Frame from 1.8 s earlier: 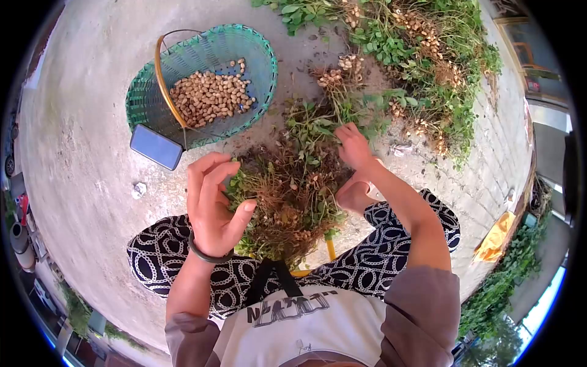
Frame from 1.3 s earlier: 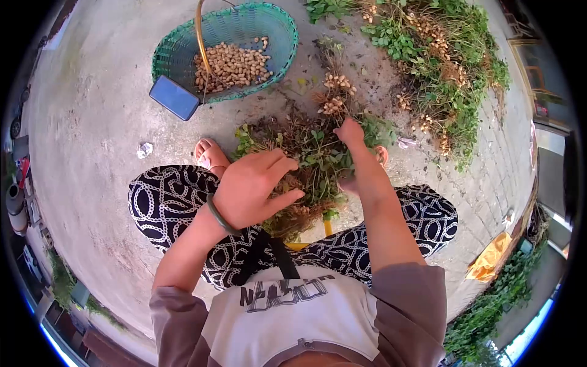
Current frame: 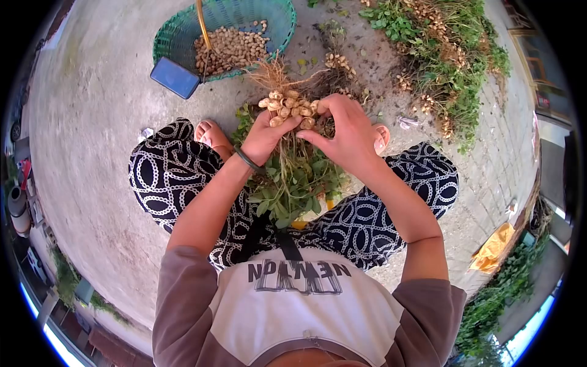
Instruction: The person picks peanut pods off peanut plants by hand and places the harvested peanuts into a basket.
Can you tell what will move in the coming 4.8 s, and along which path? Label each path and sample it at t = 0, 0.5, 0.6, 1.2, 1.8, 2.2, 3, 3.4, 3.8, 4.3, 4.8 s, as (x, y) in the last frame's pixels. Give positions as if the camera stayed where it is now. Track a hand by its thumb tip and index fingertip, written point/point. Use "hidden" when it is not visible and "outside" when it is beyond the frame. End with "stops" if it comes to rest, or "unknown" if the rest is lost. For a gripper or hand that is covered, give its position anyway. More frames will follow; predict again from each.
leafy peanut plant with roots: (288, 138) (286, 140) (285, 138) (278, 138) (279, 142) (273, 136) (278, 149) (279, 153) (272, 151) (279, 154) (278, 144)
handful of peanut pods: hidden (344, 101) (338, 104) (346, 107) (331, 110) (329, 113) (322, 121) (323, 124) (329, 128) (317, 141) (344, 115)
left hand: (297, 116)/(300, 108) (303, 124)/(305, 122) (301, 124)/(302, 123) (294, 120)/(294, 121) (298, 126)/(294, 133) (287, 121)/(297, 123) (294, 137)/(281, 154) (296, 144)/(281, 159) (271, 141)/(261, 160) (278, 140)/(266, 168) (280, 115)/(283, 148)
right hand: (310, 131)/(323, 108) (339, 98)/(329, 102) (344, 94)/(332, 95) (340, 98)/(332, 105) (329, 100)/(324, 109) (321, 103)/(316, 108) (307, 125)/(301, 114) (321, 102)/(301, 110) (303, 134)/(295, 121) (307, 116)/(292, 125) (319, 108)/(310, 98)

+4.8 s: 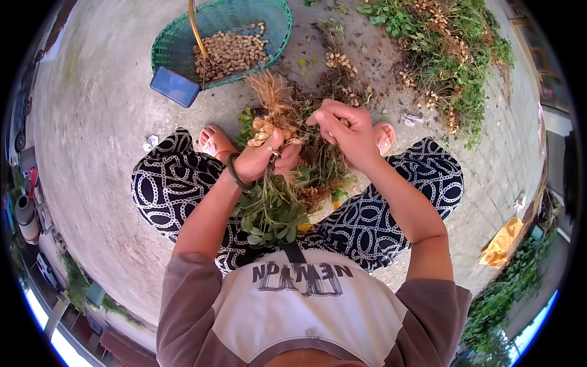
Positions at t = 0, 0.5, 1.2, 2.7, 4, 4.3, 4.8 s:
leafy peanut plant with roots: (276, 156) (277, 161) (279, 159) (289, 169) (287, 176) (279, 162) (275, 142)
handful of peanut pods: (342, 123) (326, 136) (318, 142) (331, 129) (314, 149) (304, 127) (223, 37)
left hand: (276, 128)/(282, 159) (297, 146)/(295, 159) (302, 141)/(300, 155) (288, 172)/(287, 167) (289, 185)/(286, 177) (288, 170)/(284, 164) (284, 146)/(276, 142)
right hand: (316, 117)/(307, 107) (301, 141)/(301, 127) (304, 148)/(304, 132) (317, 117)/(311, 127) (296, 164)/(307, 165) (293, 112)/(297, 127) (267, 16)/(268, 16)

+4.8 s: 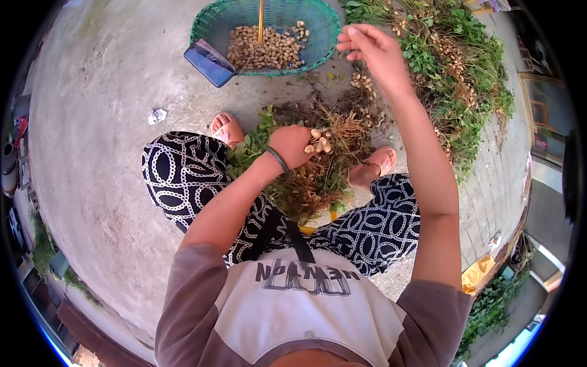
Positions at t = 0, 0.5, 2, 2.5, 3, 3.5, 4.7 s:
leafy peanut plant with roots: (305, 144) (307, 144) (306, 146) (310, 147) (310, 150) (308, 148) (325, 153)
handful of peanut pods: hidden (323, 146) (345, 124) (356, 135) (363, 138) (340, 132) (371, 136)
left hand: (312, 150)/(305, 144) (316, 146)/(311, 143) (318, 137)/(315, 132) (329, 130)/(324, 134) (321, 135)/(314, 133) (324, 131)/(315, 136) (326, 141)/(333, 149)
right hand: (350, 30)/(344, 29) (327, 145)/(330, 138) (344, 129)/(340, 128) (343, 137)/(341, 130) (353, 131)/(347, 132) (335, 134)/(330, 127) (369, 113)/(359, 114)

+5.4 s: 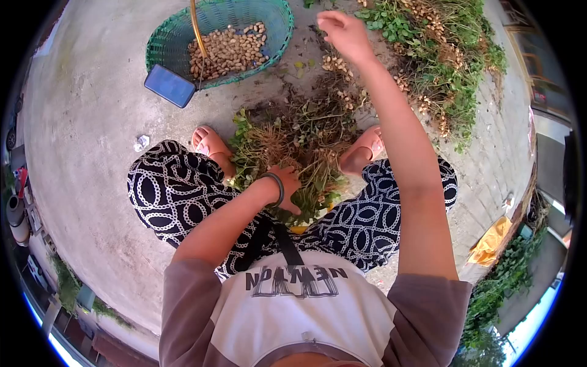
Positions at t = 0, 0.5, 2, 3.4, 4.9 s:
leafy peanut plant with roots: (283, 174) (294, 178) hidden hidden hidden
peanut plant with thin, withered stems: (337, 84) (334, 102) (291, 146) (286, 155) (276, 142)
handful of peanut pods: hidden hidden hidden (343, 135) (320, 128)
left hand: (298, 214)/(296, 186) (306, 147)/(295, 128) (308, 143)/(305, 135) (294, 140)/(301, 133) (287, 125)/(294, 129)
right hand: (319, 22)/(319, 16) (330, 119)/(340, 126) (310, 127)/(315, 128) (327, 120)/(321, 118) (311, 126)/(307, 122)

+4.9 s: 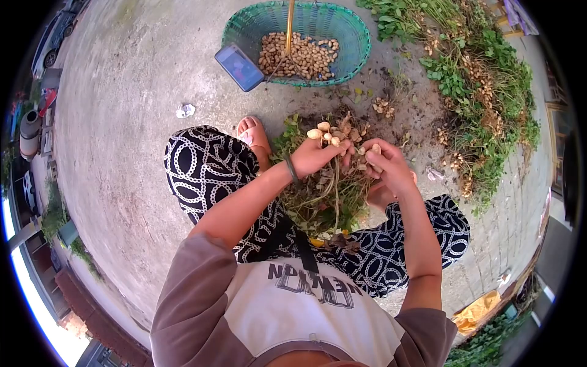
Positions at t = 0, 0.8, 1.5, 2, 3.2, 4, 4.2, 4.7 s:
peanut plant with thin, withered stems: (335, 156) (329, 153) (330, 157) (332, 158) (320, 156) (324, 163) (323, 160) (336, 167)
handful of peanut pods: (374, 156) (386, 145) (390, 163) (374, 164) (361, 174) (363, 57) hidden hidden
left hand: (348, 144)/(351, 149) (339, 128)/(337, 143) (343, 133)/(344, 146) (345, 137)/(346, 151) (331, 129)/(346, 132) (345, 151)/(348, 147) (348, 151)/(354, 144) (350, 160)/(353, 150)
right hand: (367, 152)/(363, 147) (376, 141)/(373, 142) (393, 143)/(384, 153) (357, 162)/(357, 162) (351, 162)/(344, 165) (380, 47)/(378, 46) (373, 105)/(362, 109) (363, 156)/(375, 151)

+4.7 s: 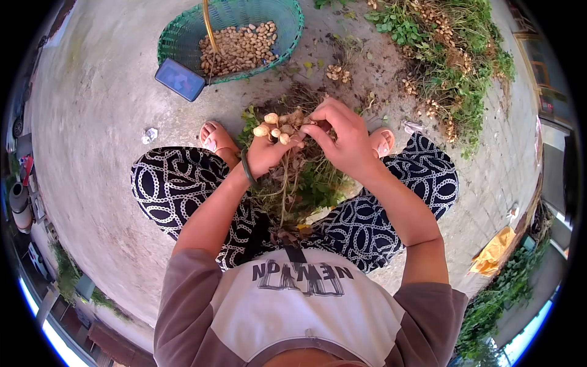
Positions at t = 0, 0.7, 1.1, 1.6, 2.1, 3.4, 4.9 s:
handful of peanut pods: hidden hidden hidden hidden (328, 132) (316, 132) (315, 146)
left hand: (298, 138)/(301, 126) (305, 132)/(305, 128) (295, 120)/(301, 128) (302, 144)/(297, 138) (295, 138)/(288, 131) (300, 126)/(297, 125) (298, 142)/(297, 134)
right hand: (305, 130)/(317, 122) (309, 143)/(320, 131) (313, 142)/(318, 128) (303, 147)/(307, 127) (325, 123)/(315, 122) (315, 127)/(311, 130) (304, 149)/(311, 141)

